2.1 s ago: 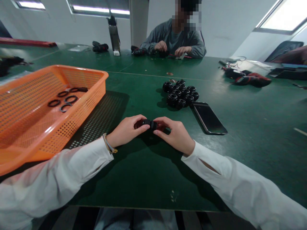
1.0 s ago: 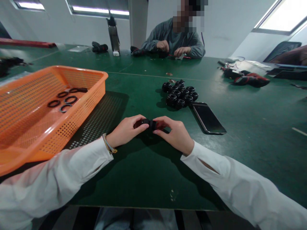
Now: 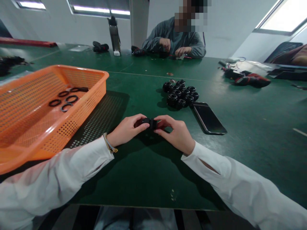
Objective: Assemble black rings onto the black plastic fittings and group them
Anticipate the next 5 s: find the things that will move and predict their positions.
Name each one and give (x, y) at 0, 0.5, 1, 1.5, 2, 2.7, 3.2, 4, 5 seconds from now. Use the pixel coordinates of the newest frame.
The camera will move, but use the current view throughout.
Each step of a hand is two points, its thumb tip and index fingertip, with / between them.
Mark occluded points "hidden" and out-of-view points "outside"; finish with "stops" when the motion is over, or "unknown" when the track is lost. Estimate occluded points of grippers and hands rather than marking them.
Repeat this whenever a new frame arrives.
left hand: (149, 124)/(147, 124) (149, 125)/(147, 124) (149, 125)/(147, 125) (149, 125)/(147, 124) (149, 125)/(147, 124) (149, 125)/(147, 125) (150, 126)/(147, 125) (151, 129)/(148, 126) (153, 130)/(151, 125)

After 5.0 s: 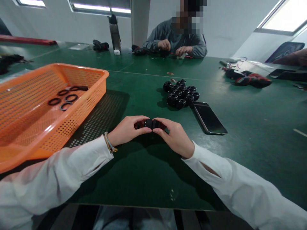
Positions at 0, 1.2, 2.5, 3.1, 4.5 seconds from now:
left hand: (152, 130)/(151, 124) (153, 127)/(151, 126) (153, 128)/(150, 130) (154, 131)/(150, 125) (154, 130)/(151, 128)

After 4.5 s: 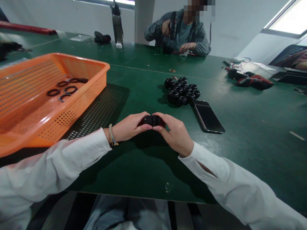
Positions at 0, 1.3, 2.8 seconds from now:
black plastic fitting with ring: (152, 121) (150, 114) (154, 110)
left hand: (153, 125)/(150, 124) (144, 103)/(148, 117) (152, 105)/(150, 106)
right hand: (153, 125)/(150, 118) (158, 106)/(155, 110) (148, 116)/(148, 106)

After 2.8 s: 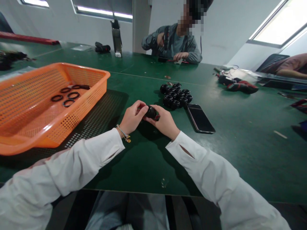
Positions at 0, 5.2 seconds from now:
left hand: (149, 108)/(147, 110) (102, 65)/(98, 66)
right hand: (145, 119)/(145, 110) (164, 111)/(165, 101)

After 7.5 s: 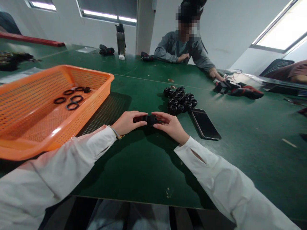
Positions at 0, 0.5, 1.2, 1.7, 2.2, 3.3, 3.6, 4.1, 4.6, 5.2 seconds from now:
black plastic ring cap: (152, 119) (152, 122) (152, 124) stops
left hand: (147, 123)/(148, 116) (148, 127)/(147, 118) (147, 128)/(147, 120) stops
right hand: (153, 126)/(150, 115) (151, 128)/(151, 117) (152, 131)/(150, 120) (152, 132)/(150, 123) (152, 131)/(150, 122) stops

